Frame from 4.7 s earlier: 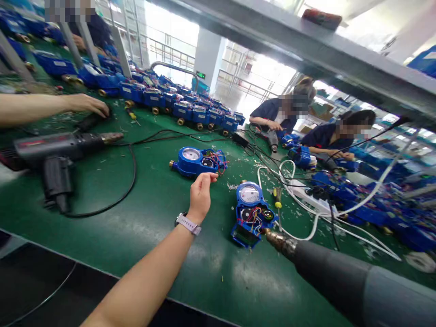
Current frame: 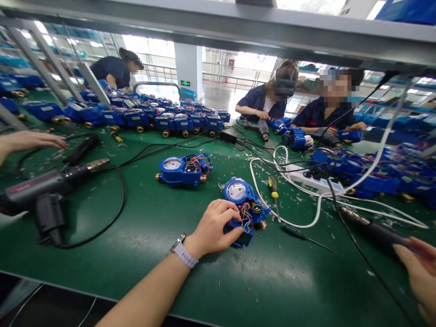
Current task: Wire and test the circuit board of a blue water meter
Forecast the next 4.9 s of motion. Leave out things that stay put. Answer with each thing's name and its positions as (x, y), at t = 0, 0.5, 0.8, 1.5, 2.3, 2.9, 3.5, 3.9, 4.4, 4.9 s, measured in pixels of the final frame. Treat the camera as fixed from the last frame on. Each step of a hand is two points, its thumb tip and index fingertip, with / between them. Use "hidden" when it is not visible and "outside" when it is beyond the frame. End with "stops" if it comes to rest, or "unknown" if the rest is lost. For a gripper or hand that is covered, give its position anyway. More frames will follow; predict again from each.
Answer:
dark heat gun with metal nozzle: (383, 238) (355, 224) stops
left hand: (241, 228)/(240, 222) (244, 227)/(245, 227) (245, 228)/(246, 230) (246, 224)/(246, 228) (244, 222)/(242, 230) (248, 225)/(245, 233) (247, 226)/(244, 231) (247, 226)/(246, 229) stops
right hand: (377, 239)/(381, 237) (248, 231)/(245, 233) (252, 230)/(250, 238) (251, 229)/(247, 235) (251, 229)/(248, 237) (248, 224)/(245, 228) (248, 226)/(247, 229) (250, 225)/(248, 229) (252, 226)/(251, 233) (251, 224)/(252, 231)

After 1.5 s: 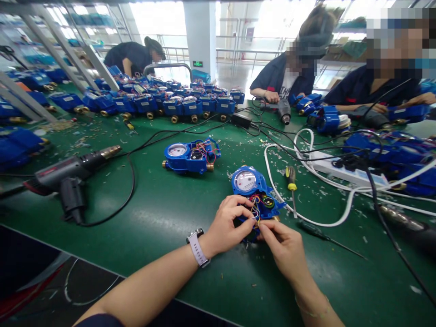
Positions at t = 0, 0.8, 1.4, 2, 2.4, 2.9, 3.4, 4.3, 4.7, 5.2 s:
left hand: (253, 220)/(253, 224) (251, 217)/(248, 225) (256, 221)/(252, 229) (254, 222)/(250, 227) (254, 221)/(253, 225) (254, 219)/(251, 225) (254, 217)/(251, 223) (254, 214)/(254, 220) (249, 207)/(247, 217) (257, 219)/(251, 224)
right hand: (259, 225)/(254, 230) (259, 225)/(255, 233) (256, 220)/(252, 223) (255, 221)/(254, 225) (257, 221)/(255, 224) (260, 222)/(259, 229) (259, 220)/(260, 227) (251, 224)/(251, 223) (260, 219)/(258, 225) (261, 218)/(259, 224)

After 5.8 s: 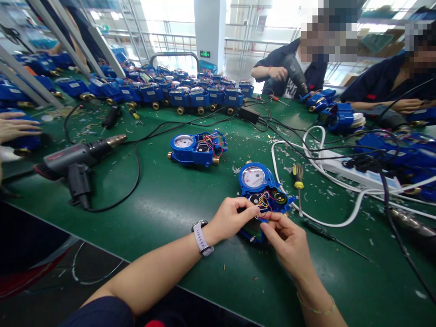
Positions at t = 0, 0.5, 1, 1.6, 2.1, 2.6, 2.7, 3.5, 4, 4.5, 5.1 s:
left hand: (260, 208)/(257, 218) (262, 210)/(261, 213) (261, 208)/(261, 212) (263, 210)/(263, 214) (261, 213)/(262, 214) (261, 215)/(258, 217) (261, 215)/(259, 217) (260, 215)/(257, 220) (258, 219)/(258, 219) (255, 220)/(254, 221) (262, 222)/(262, 224)
right hand: (261, 223)/(260, 220) (265, 215)/(264, 223) (271, 215)/(265, 223) (263, 219)/(261, 220) (265, 218)/(265, 225) (267, 217)/(264, 225) (266, 216)/(263, 223) (266, 216)/(263, 223) (266, 216)/(263, 225) (267, 217)/(261, 223) (261, 222)/(261, 224)

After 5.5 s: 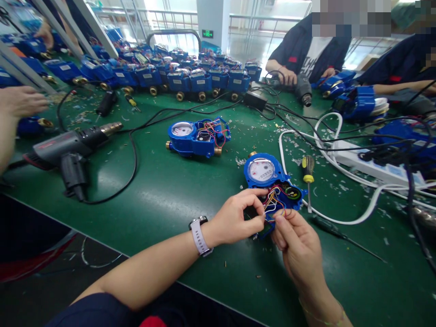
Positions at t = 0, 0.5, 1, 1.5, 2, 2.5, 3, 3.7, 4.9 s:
left hand: (264, 219)/(264, 220) (266, 224)/(266, 219) (267, 213)/(264, 218) (268, 212)/(263, 216) (266, 212)/(261, 215) (254, 215)/(255, 215) (256, 215)/(256, 216) (265, 221)/(264, 215) (268, 218)/(265, 221)
right hand: (276, 213)/(274, 218) (275, 216)/(272, 219) (267, 218)/(271, 223) (266, 217)/(267, 224) (266, 219)/(262, 226) (269, 219)/(263, 225) (269, 218)/(265, 227) (277, 212)/(269, 232) (273, 213)/(270, 224)

